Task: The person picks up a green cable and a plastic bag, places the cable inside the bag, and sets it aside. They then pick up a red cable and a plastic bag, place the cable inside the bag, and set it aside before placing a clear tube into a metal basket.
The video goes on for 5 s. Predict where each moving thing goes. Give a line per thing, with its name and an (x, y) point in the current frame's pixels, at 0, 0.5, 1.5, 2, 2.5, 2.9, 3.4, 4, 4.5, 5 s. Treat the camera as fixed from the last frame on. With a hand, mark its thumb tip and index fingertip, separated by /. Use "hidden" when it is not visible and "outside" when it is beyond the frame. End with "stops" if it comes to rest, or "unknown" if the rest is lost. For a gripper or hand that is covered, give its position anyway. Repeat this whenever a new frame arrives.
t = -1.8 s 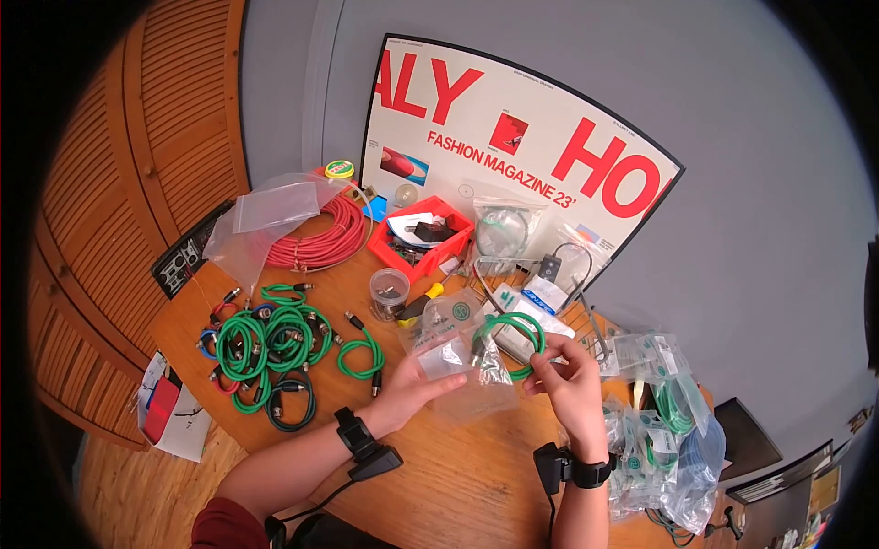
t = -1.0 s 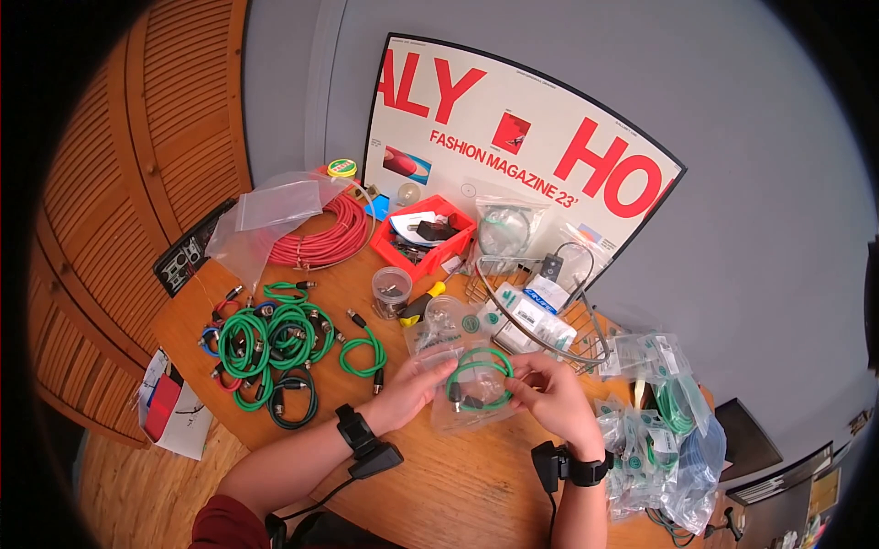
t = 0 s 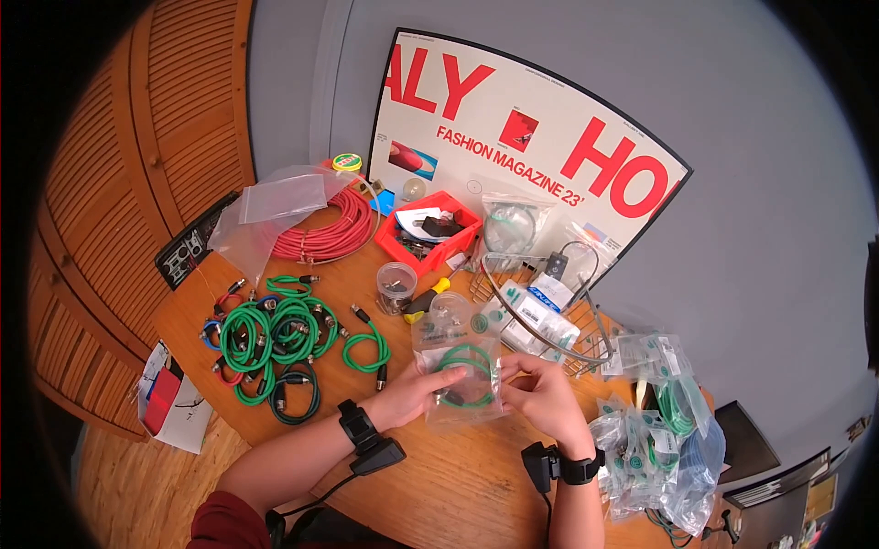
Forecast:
coiled green cable: (466, 376) (454, 376) (453, 358) (502, 410) (653, 434) (646, 444) stops
clear plastic bag with green logo: (460, 364) (456, 362) (454, 350) (497, 413) (659, 431) (645, 446) stops
left hand: (462, 366)/(475, 346) (451, 359)/(469, 345) (464, 401)/(488, 380) (499, 468)/(525, 443) (454, 436)/(468, 423) (429, 447)/(445, 428) (406, 421)/(418, 411) (411, 426)/(379, 439) (411, 427)/(384, 442) (411, 429)/(385, 444)
right hand: (497, 384)/(494, 365) (483, 386)/(482, 368) (520, 366)/(516, 348) (533, 441)/(523, 432) (663, 464)/(664, 452) (622, 499)/(642, 483) (577, 501)/(574, 491) (590, 504)/(574, 523) (589, 509)/(572, 526) (592, 512)/(573, 528)

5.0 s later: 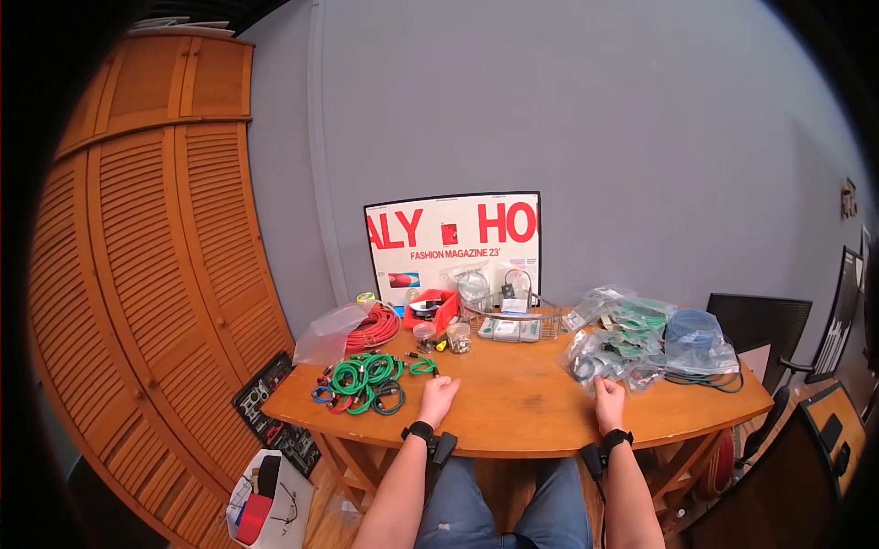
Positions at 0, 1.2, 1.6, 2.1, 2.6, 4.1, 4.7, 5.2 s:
clear plastic bag with green logo: hidden hidden hidden (509, 321) (508, 284) (521, 304) (511, 298) (517, 313)
left hand: (459, 379)/(449, 394) (487, 330)/(482, 333) (512, 311)/(509, 302) (509, 315)/(507, 312) (492, 284)/(492, 287) (492, 281)/(491, 276) (513, 294)/(504, 276) (499, 289)/(504, 274)
right hand: (597, 376)/(598, 397) (556, 331)/(562, 348) (542, 282)/(542, 292) (563, 271)/(563, 279) (534, 296)/(541, 278) (528, 291)/(536, 300) (515, 310)/(528, 314) (521, 296)/(524, 305)

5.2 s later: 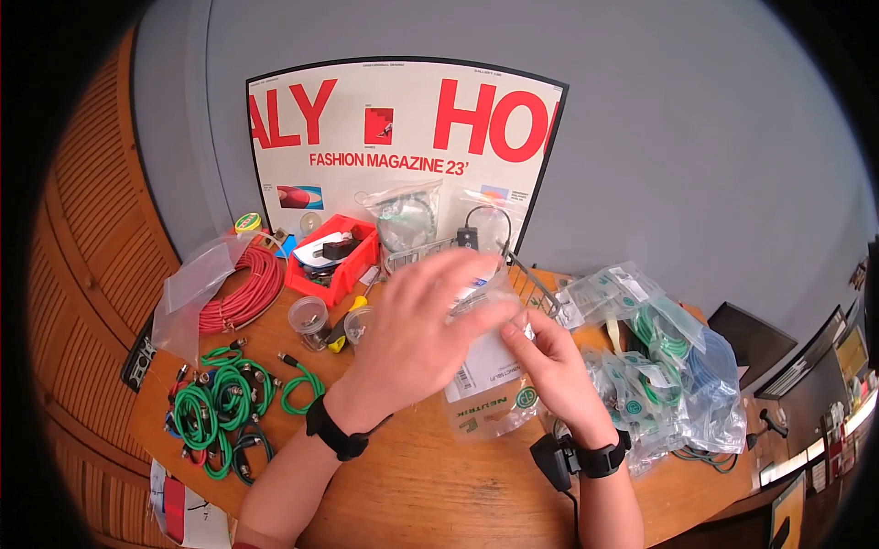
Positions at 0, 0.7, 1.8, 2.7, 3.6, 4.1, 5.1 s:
clear plastic bag with green logo: (489, 364) (503, 413) (312, 480) (329, 245) (383, 297) (389, 289) (424, 275)
coiled green cable: (195, 416) (195, 416) (194, 418) (548, 230) (496, 264) (458, 285) (447, 298)
left hand: (458, 308)/(478, 278) (478, 361)/(471, 348) (282, 468)/(312, 404) (349, 240)/(387, 246) (378, 300)/(429, 268) (415, 321)/(424, 295) (389, 242)/(420, 235)
right hand: (506, 325)/(508, 344) (525, 334)/(514, 338) (215, 435)/(187, 419) (600, 253)/(570, 235) (563, 263)/(532, 253) (516, 278)/(486, 271) (493, 298)/(493, 272)

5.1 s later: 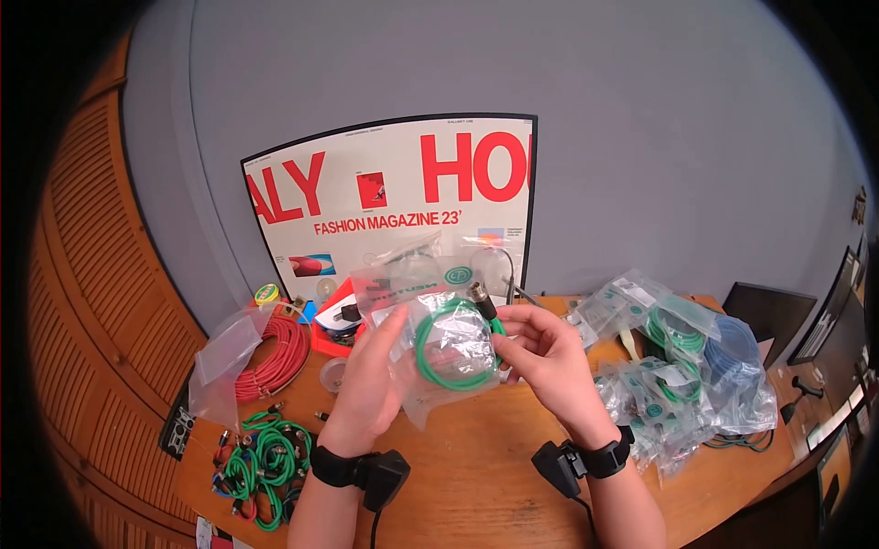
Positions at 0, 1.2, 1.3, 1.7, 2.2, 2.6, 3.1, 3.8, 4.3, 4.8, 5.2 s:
clear plastic bag with green logo: (433, 329) (429, 356) (429, 357) (435, 350) (426, 354) (421, 330) (422, 344) (444, 359) (447, 359) (430, 339) (424, 335)
coiled green cable: (457, 344) (455, 372) (457, 376) (470, 373) (476, 344) (559, 321) (500, 385) (480, 354) (460, 322) (508, 317) (525, 306)
left hand: (398, 306)/(424, 294) (397, 308)/(415, 294) (400, 308)/(424, 299) (408, 308)/(421, 289) (398, 308)/(401, 298) (386, 299)/(389, 292) (393, 305)/(397, 299) (432, 326)/(443, 323) (425, 315)/(438, 312) (397, 303)/(409, 296) (388, 301)/(399, 292)
right hand: (496, 340)/(494, 315) (489, 353)/(482, 322) (489, 358)/(477, 327) (496, 355)/(490, 326) (505, 339)/(498, 314) (546, 305)/(526, 301) (519, 324)/(492, 323) (506, 332)/(475, 297) (522, 317)/(492, 289) (525, 310)/(501, 317) (549, 296)/(524, 297)

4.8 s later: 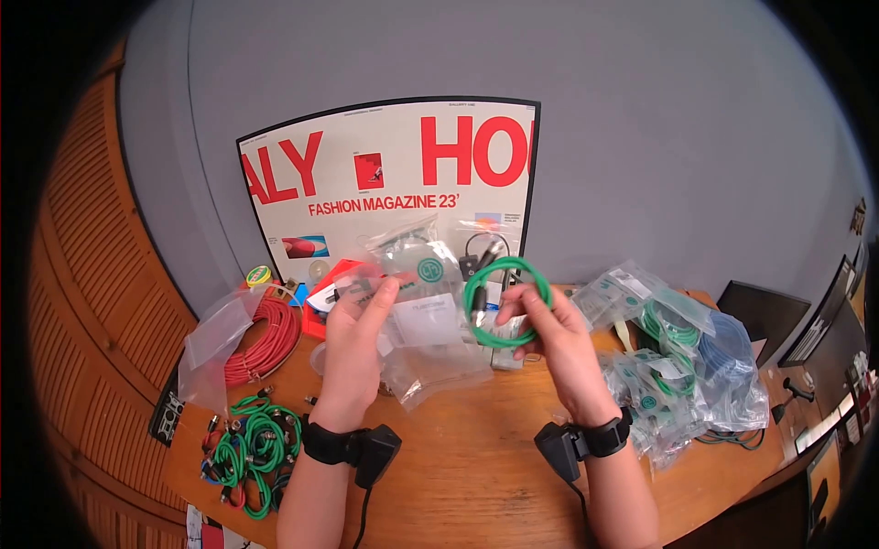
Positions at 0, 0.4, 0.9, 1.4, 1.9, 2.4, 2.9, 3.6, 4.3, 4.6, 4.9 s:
clear plastic bag with green logo: (426, 321) (420, 317) (428, 329) (456, 312) (427, 291) (421, 294) (409, 294) (424, 295) (448, 303) (457, 307) (454, 314)
coiled green cable: (507, 301) (524, 291) (488, 311) (503, 299) (527, 267) (513, 266) (494, 289) (484, 312) (474, 318) (475, 317) (468, 327)
left hand: (393, 283)/(406, 276) (384, 281)/(395, 272) (397, 285)/(405, 283) (458, 323)/(453, 301) (420, 296)/(424, 289) (415, 292)/(425, 286) (397, 285)/(412, 285) (413, 296)/(418, 279) (452, 322)/(446, 282) (462, 333)/(456, 288) (434, 312)/(445, 290)
right hand: (525, 295)/(499, 300) (550, 281)/(524, 281) (472, 336)/(474, 335) (493, 313)/(489, 309) (566, 275)/(531, 263) (558, 285)/(520, 266) (541, 294)/(504, 275) (525, 304)/(498, 283) (517, 304)/(508, 279) (523, 303)/(517, 275) (516, 311)/(504, 278)

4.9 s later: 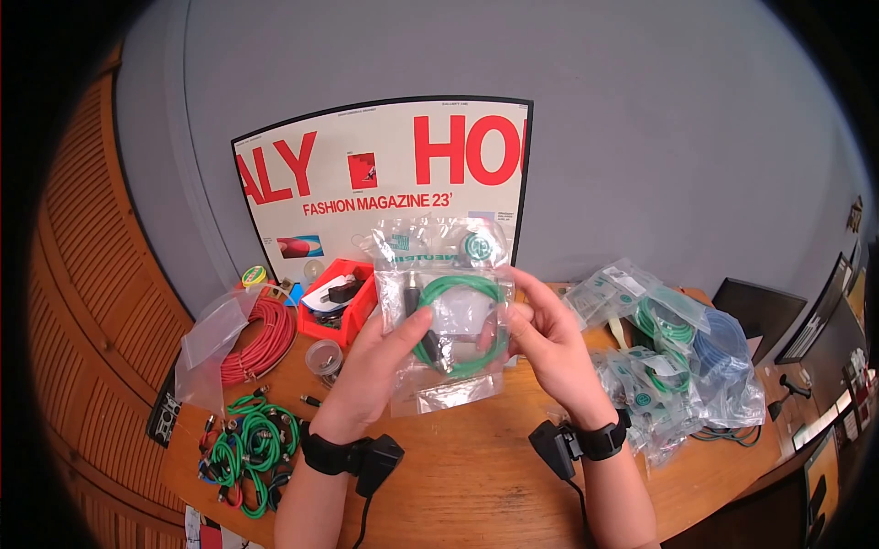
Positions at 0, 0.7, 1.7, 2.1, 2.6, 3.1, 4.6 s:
clear plastic bag with green logo: (445, 312) (458, 285) (462, 291) (460, 291) (448, 311) (448, 320) (450, 320)
coiled green cable: (459, 324) (470, 300) (474, 302) (472, 304) (452, 326) (462, 337) (455, 320)
left hand: (425, 310)/(436, 287) (400, 293)/(407, 284) (395, 287)/(415, 296) (403, 289)/(402, 260) (392, 283)/(404, 270) (390, 286)/(404, 272) (382, 294)/(391, 270)
right hand: (506, 308)/(495, 275) (502, 300)/(494, 291) (508, 299)/(497, 282) (509, 298)/(496, 278) (494, 313)/(498, 287) (502, 308)/(491, 294) (521, 293)/(509, 307)

